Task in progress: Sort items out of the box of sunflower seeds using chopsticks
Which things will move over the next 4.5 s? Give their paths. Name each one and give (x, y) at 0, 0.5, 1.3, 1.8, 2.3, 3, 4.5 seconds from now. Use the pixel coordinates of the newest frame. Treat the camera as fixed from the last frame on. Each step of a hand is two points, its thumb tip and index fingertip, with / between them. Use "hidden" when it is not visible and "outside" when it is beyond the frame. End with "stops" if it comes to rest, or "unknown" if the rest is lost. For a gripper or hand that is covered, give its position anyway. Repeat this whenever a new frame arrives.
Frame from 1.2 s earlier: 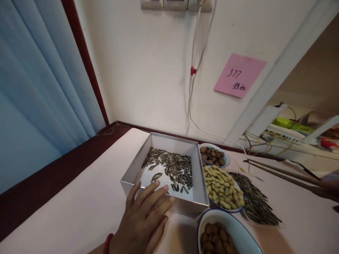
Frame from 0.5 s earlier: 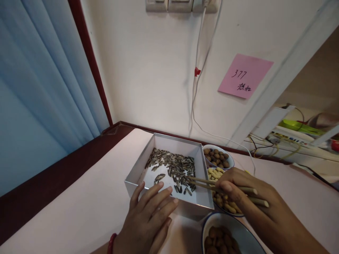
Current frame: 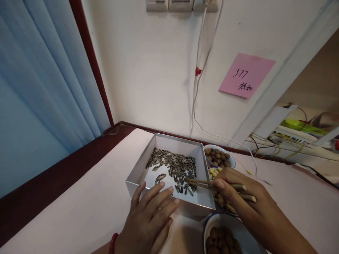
pair of wooden chopsticks: (218, 187) (220, 187) (224, 185) hidden hidden (219, 181) outside
left hand: (168, 213)/(178, 203) (165, 213)/(178, 202) (163, 211)/(177, 202) (163, 209)/(177, 201) (163, 209)/(177, 201) (167, 212)/(178, 202) (164, 209)/(176, 198)
right hand: (218, 182)/(223, 198) (219, 181)/(223, 199) (226, 176)/(229, 195) unknown

